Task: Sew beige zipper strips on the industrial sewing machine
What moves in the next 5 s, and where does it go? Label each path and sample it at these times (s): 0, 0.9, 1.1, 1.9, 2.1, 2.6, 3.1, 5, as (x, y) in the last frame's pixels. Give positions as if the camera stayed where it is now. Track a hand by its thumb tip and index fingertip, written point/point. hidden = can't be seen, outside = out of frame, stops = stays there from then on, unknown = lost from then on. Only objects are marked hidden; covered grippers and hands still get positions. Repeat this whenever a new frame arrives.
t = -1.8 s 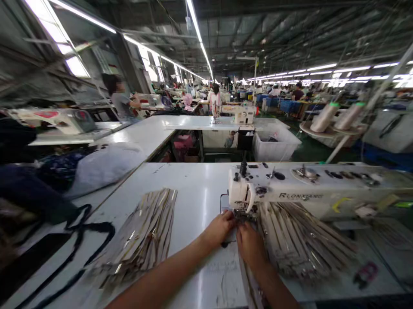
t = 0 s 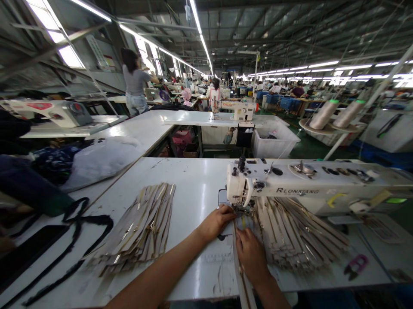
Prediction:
beige zipper strip: (240, 266) (236, 237) (235, 230) (232, 231) (228, 234) (123, 215) (136, 215) hidden
left hand: (234, 219)/(240, 218) (232, 221)/(237, 218) (232, 220)/(237, 218) (231, 221)/(234, 218) (223, 224)/(229, 221) (141, 198)/(143, 199) (142, 203)/(141, 201) (226, 245)/(232, 242)
right hand: (241, 236)/(235, 230) (239, 220)/(233, 219) (237, 220)/(232, 216) (237, 221)/(232, 216) (231, 224)/(226, 220) (229, 226)/(225, 221) (250, 231)/(244, 225) (229, 250)/(222, 249)

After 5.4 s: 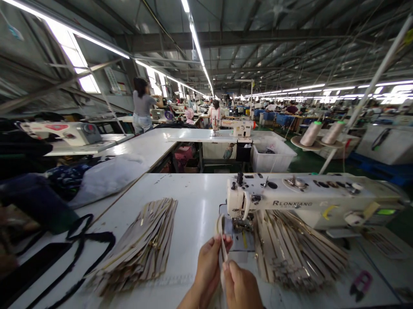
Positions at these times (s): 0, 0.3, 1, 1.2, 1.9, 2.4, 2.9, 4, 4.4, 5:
beige zipper strip: (225, 256) (219, 256) (234, 245) (233, 244) (233, 244) (232, 234) (232, 232) (233, 233) (233, 230) (233, 227)
left hand: (224, 232)/(225, 239) (214, 219)/(216, 222) (233, 239)/(237, 240) (232, 239)/(236, 238) (231, 238)/(236, 237) (233, 223)/(235, 226) (233, 220)/(234, 225) (232, 225)/(233, 226) (233, 237)/(236, 230) (234, 242)/(239, 240)
right hand: (226, 265)/(221, 274) (224, 280)/(222, 295) (241, 251)/(237, 249) (242, 251)/(236, 249) (244, 260)/(237, 252) (240, 244)/(235, 234) (239, 240)/(235, 231) (240, 242)/(235, 234) (240, 242)/(235, 238) (241, 251)/(237, 251)

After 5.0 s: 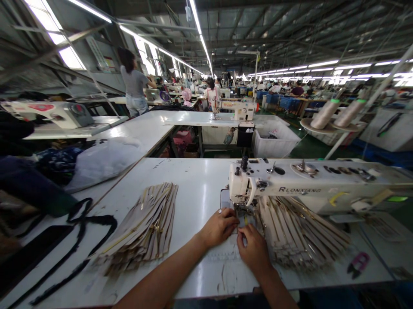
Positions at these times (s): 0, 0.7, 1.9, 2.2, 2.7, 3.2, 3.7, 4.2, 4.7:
beige zipper strip: (234, 211) (234, 206) (228, 200) (223, 216) (244, 237) (239, 260) stops
left hand: (235, 225)/(241, 224) (233, 221)/(239, 216) (228, 221)/(231, 208) (222, 250)/(231, 246) (238, 239)/(238, 235) (234, 221)/(235, 222) (235, 221)/(235, 223) (235, 221)/(239, 219) (237, 217)/(240, 218)
right hand: (243, 233)/(238, 234) (240, 223)/(235, 215) (239, 227)/(233, 223) (239, 226)/(234, 222) (238, 226)/(234, 223) (239, 223)/(235, 219) (241, 222)/(237, 216) (241, 222)/(236, 219) (239, 222)/(236, 219)

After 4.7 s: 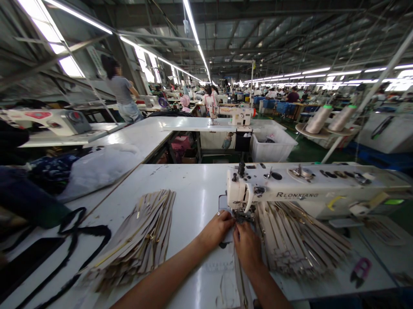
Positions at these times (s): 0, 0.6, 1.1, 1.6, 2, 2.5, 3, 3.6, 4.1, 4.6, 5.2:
beige zipper strip: (239, 270) (239, 270) (240, 273) (239, 274) (239, 272) (240, 267) (236, 246) (235, 240) (234, 239) (227, 254) (198, 235)
left hand: (235, 224)/(239, 224) (234, 221)/(239, 220) (233, 224)/(237, 224) (235, 224)/(240, 225) (234, 224)/(239, 225) (233, 225)/(237, 225) (233, 225)/(237, 225) (232, 224)/(237, 222) (232, 224)/(236, 223) (226, 228)/(228, 232) (199, 223)/(202, 222)
right hand: (238, 229)/(235, 226) (239, 227)/(235, 224) (238, 226)/(236, 224) (240, 230)/(236, 226) (242, 245)/(236, 238) (244, 240)/(235, 236) (240, 227)/(235, 223) (239, 228)/(235, 221) (239, 228)/(234, 221) (233, 235)/(228, 229) (233, 235)/(228, 229)

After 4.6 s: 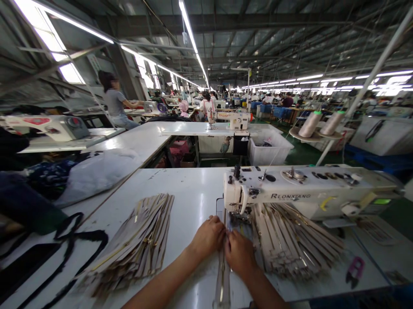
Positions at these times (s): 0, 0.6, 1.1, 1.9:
beige zipper strip: (224, 256) (196, 237) (119, 239) hidden
left hand: (223, 230)/(225, 234) (196, 224)/(200, 224) (137, 226)/(135, 230) (227, 249)/(227, 255)
right hand: (231, 237)/(225, 232) (231, 237)/(225, 231) (229, 238)/(224, 234) (303, 231)/(302, 229)

